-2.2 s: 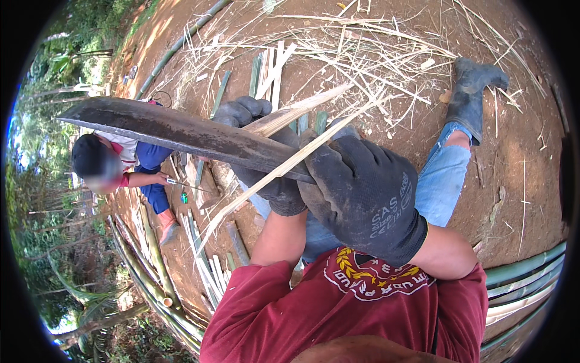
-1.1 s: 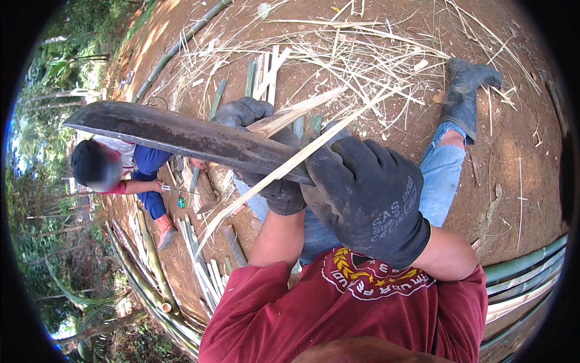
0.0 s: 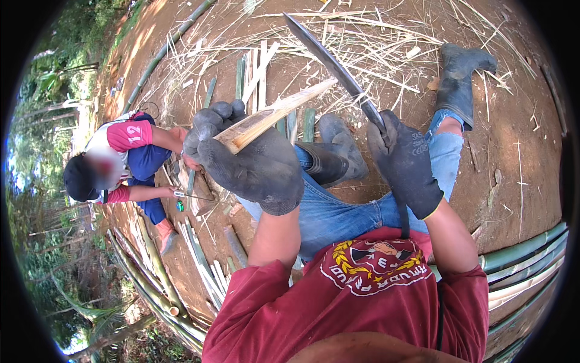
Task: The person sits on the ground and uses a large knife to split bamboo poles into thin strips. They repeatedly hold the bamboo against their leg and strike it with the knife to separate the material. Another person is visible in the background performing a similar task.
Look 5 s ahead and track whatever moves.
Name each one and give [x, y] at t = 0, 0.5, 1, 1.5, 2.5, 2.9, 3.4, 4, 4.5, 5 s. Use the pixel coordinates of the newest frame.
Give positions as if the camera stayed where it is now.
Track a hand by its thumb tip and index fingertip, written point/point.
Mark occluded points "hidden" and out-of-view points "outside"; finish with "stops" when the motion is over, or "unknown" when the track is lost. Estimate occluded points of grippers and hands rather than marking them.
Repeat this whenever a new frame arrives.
large knife with wooden handle: [349, 83] [240, 160] [248, 181] [253, 169] [270, 141] [257, 138] [314, 101] [305, 100] [219, 117] [249, 141]
wide split bamboo slat: [276, 111] [280, 114] [275, 125] [278, 128] [274, 124] [271, 119] [271, 111] [250, 101] [278, 96] [269, 103]
left hand: [196, 152]/[206, 119] [239, 147]/[216, 117] [256, 142]/[226, 119] [212, 161]/[204, 129] [204, 191]/[183, 137] [194, 189]/[174, 139] [172, 171]/[166, 123] [132, 151]/[143, 110] [172, 135]/[162, 110] [160, 161]/[172, 117]
right hand: [370, 133]/[376, 125] [324, 190]/[327, 162] [338, 201]/[338, 173] [341, 187]/[345, 161] [329, 173]/[333, 154] [314, 164]/[319, 149] [340, 137]/[339, 119] [328, 119]/[330, 109] [264, 154]/[269, 133] [304, 162]/[301, 138]

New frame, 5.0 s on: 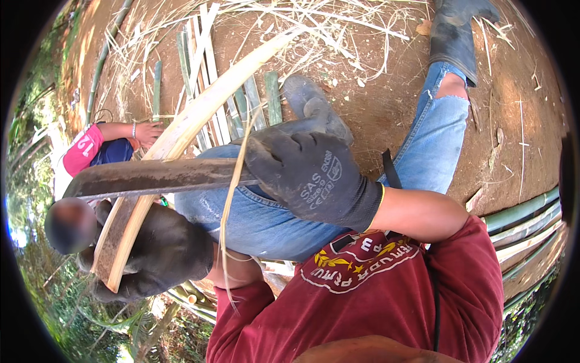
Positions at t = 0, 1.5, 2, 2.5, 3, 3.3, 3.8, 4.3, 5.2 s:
large knife with wooden handle: [186, 175] [122, 235] [147, 193] [147, 172] [205, 116] [242, 79] [297, 48] [289, 52] [332, 49]
wide split bamboo slat: [190, 123] [165, 153] [164, 160] [176, 140] [188, 127] [189, 119] [195, 99] [194, 103] [173, 79]
left hand: [99, 279]/[77, 232] [102, 278]/[81, 244] [91, 276]/[70, 206] [98, 273]/[79, 230] [99, 281]/[73, 250] [97, 266]/[61, 226] [75, 259]/[59, 208] [84, 274]/[68, 239] [62, 189]/[52, 181]
right hand: [267, 179]/[254, 148] [209, 234]/[193, 205] [241, 202]/[224, 166] [242, 189]/[236, 162] [280, 133]/[280, 119] [296, 97]/[297, 88] [320, 72]/[319, 68] [325, 77]/[322, 69] [340, 65]/[342, 67]

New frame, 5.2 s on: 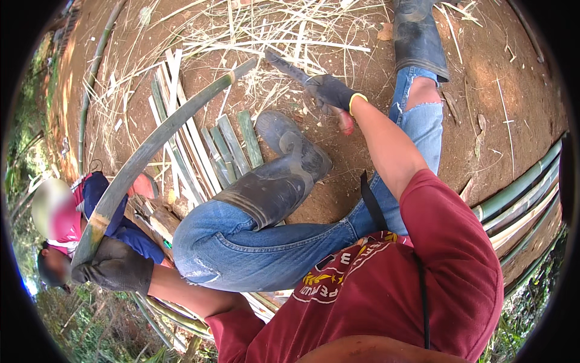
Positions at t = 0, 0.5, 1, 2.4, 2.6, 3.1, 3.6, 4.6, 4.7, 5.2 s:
large knife with wooden handle: [297, 74] [371, 0] [320, 55] stops
wide split bamboo slat: [150, 147] [149, 158] [156, 176] [133, 235] [128, 244] [122, 245] [109, 244] [100, 230] [92, 238] [100, 243]
left hand: [77, 264]/[66, 257] [80, 268]/[78, 251] [99, 321]/[93, 282] [106, 303]/[74, 275] [107, 304]/[73, 272] [102, 301]/[73, 275] [95, 303]/[67, 271] [86, 295]/[62, 211] [84, 294]/[64, 205] [92, 290]/[67, 200]
right hand: [307, 90]/[310, 91] [357, 14]/[344, 12] [231, 105]/[224, 87] [175, 127]/[171, 111] [145, 233]/[128, 235] [94, 141]/[94, 107] [146, 233]/[122, 237] [138, 220]/[99, 203] [119, 240]/[88, 237] outside

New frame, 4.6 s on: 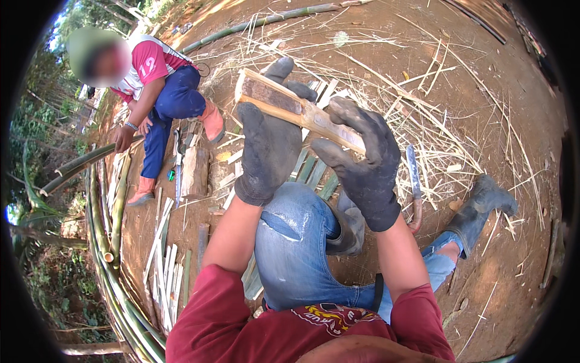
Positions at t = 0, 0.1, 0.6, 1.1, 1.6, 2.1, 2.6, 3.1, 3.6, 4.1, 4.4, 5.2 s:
large knife with wooden handle: [415, 185] [415, 185] [415, 185] [415, 185] [415, 185] [415, 185] [413, 183] [475, 202] [482, 207] [445, 225] [278, 287] [295, 335]
wide split bamboo slat: [313, 118] [306, 111] [315, 123] [337, 133] [350, 138] [307, 137] [312, 139] [339, 151] [349, 155] [351, 239] [344, 263] [356, 276]
left hand: [234, 107]/[287, 65] [243, 105]/[293, 67] [269, 119]/[299, 71] [351, 156]/[347, 107] [371, 169]/[360, 120] [263, 120]/[266, 92] [258, 130]/[267, 94] [292, 129]/[271, 89] [290, 124]/[309, 92] [312, 242]/[324, 232] [306, 289]/[314, 268] [299, 308]/[334, 290]
right hand: [316, 147]/[335, 114] [299, 137]/[310, 107] [441, 109]/[442, 111] [342, 101]/[339, 89] [361, 112]/[366, 105] [454, 199]/[480, 195] [412, 206]/[422, 198] [459, 213]/[451, 195] [467, 217]/[463, 216] [415, 268]/[421, 259] [354, 311]/[365, 293] [377, 340]/[383, 312]

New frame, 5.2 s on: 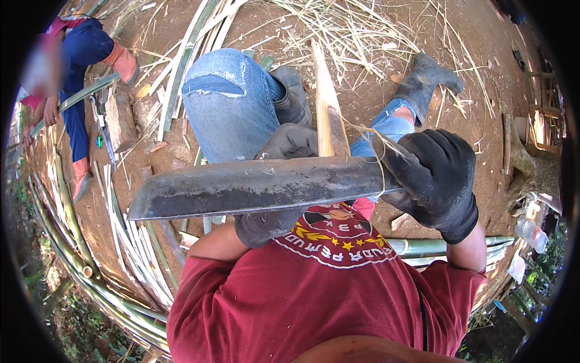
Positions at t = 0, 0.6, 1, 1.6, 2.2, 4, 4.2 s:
large knife with wooden handle: [295, 183] [320, 193] [352, 85] [286, 25] [193, 110] [220, 90] [221, 97]
wide split bamboo slat: [329, 113] [333, 115] [294, 88] [292, 31] [326, 50] [337, 69] [331, 65]
left hand: [277, 171]/[308, 145] [337, 177]/[340, 144] [285, 137]/[280, 111] [252, 36]/[257, 12] [286, 88]/[259, 50] [279, 117]/[278, 96] [264, 104]/[266, 91]
right hand: [383, 188]/[380, 141] [398, 193]/[389, 148] [389, 123]/[393, 115] [312, 82]/[325, 66] [312, 144]/[323, 94] [322, 134]/[337, 116] [314, 135]/[326, 118]

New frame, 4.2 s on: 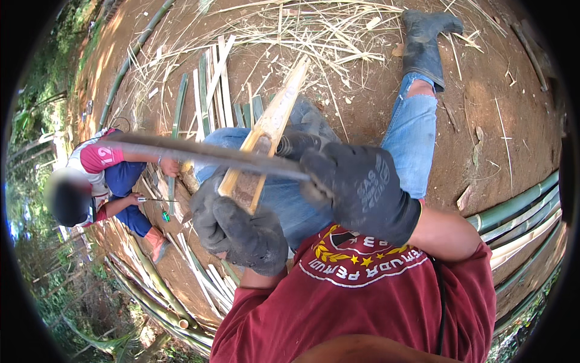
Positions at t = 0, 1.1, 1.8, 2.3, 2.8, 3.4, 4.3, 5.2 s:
large knife with wooden handle: [240, 160] [245, 121] [245, 126] [288, 82] [306, 74] [326, 65] [381, 34] [321, 61]
wide split bamboo slat: [269, 129] [239, 111] [243, 115] [239, 101] [243, 94] [243, 92] [207, 106] [203, 126]
left hand: [222, 203]/[228, 183] [165, 179]/[154, 142] [159, 149]/[152, 125] [151, 115]/[144, 103] [154, 98]/[146, 92] [156, 107]/[147, 106] [72, 150]/[96, 128] [97, 154]/[89, 153]
right hand: [307, 180]/[309, 161] [303, 122]/[306, 112] [303, 124]/[302, 113] [324, 94]/[323, 85] [326, 82]/[323, 74] [337, 79]/[335, 77] [369, 39]/[364, 41] [319, 76]/[321, 66]

